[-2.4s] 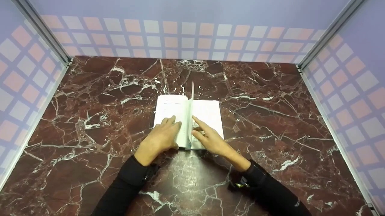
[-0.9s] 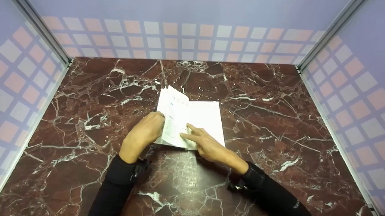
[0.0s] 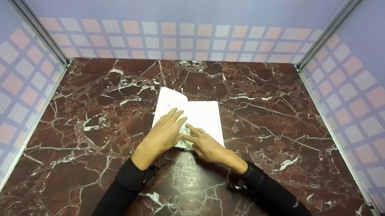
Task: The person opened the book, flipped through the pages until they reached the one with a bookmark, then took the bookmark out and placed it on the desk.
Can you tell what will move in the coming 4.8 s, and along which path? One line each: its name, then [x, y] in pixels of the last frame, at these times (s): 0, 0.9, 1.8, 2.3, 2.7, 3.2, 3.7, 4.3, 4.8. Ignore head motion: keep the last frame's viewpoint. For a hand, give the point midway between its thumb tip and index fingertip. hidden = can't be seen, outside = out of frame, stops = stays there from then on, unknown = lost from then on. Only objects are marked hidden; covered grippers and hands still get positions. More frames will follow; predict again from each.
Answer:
left hand: [183, 125] [179, 134] [178, 134] [178, 134] [178, 134] [177, 134] [178, 134] [178, 134] [180, 131]
right hand: [185, 138] [206, 121] [203, 130] [197, 129] [200, 116] [214, 104] [199, 119] [191, 124] [188, 128]

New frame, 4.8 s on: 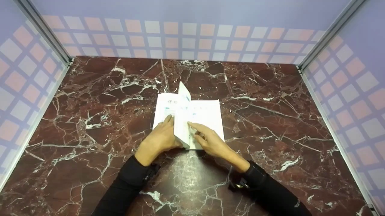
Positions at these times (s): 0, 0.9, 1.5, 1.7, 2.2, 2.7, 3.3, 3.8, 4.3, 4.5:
left hand: [182, 131] [168, 119] [178, 113] [184, 120] [178, 132] [176, 134] stops
right hand: [190, 127] [187, 133] [188, 134] [189, 135] [189, 134] [206, 118] [207, 125] [204, 128] [201, 122] [203, 116]

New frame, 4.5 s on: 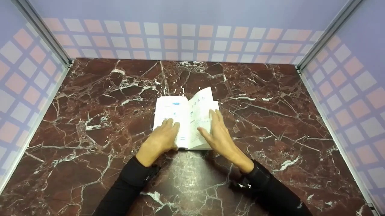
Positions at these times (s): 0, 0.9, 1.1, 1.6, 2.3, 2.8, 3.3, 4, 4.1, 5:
left hand: [175, 137] [175, 137] [175, 136] [177, 135] [164, 129] [160, 117] [182, 117] [180, 136] [179, 136] [175, 137]
right hand: [203, 116] [202, 114] [197, 116] [190, 123] [185, 134] [188, 134] [188, 134] [189, 134] [190, 133] [204, 129]

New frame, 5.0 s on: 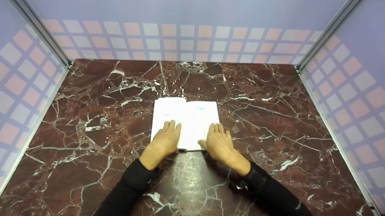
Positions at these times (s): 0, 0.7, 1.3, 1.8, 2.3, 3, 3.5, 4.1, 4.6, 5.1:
left hand: [175, 137] [175, 138] [174, 139] [175, 137] [175, 138] [178, 135] [166, 129] [161, 120] [180, 117] [178, 133]
right hand: [204, 129] [200, 131] [207, 112] [212, 108] [199, 116] [191, 124] [186, 130] [184, 137] stops

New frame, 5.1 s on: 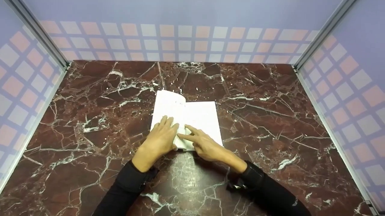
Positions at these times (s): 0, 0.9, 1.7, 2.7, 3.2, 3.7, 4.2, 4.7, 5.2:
left hand: [176, 133] [171, 139] [171, 140] [171, 140] [171, 140] [172, 140] [172, 139] [173, 134] [164, 126]
right hand: [185, 137] [204, 122] [199, 132] [204, 118] [204, 125] [194, 122] [188, 124] [184, 135] [185, 139]

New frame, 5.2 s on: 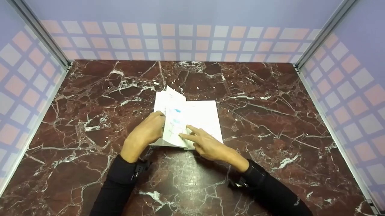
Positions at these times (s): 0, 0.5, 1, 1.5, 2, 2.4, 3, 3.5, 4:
left hand: [165, 125] [159, 111] [178, 128] [172, 132] [169, 134] stops
right hand: [186, 138] [187, 139] [187, 140] [188, 140] [201, 129] [203, 133] [201, 139] [195, 132] [209, 114]

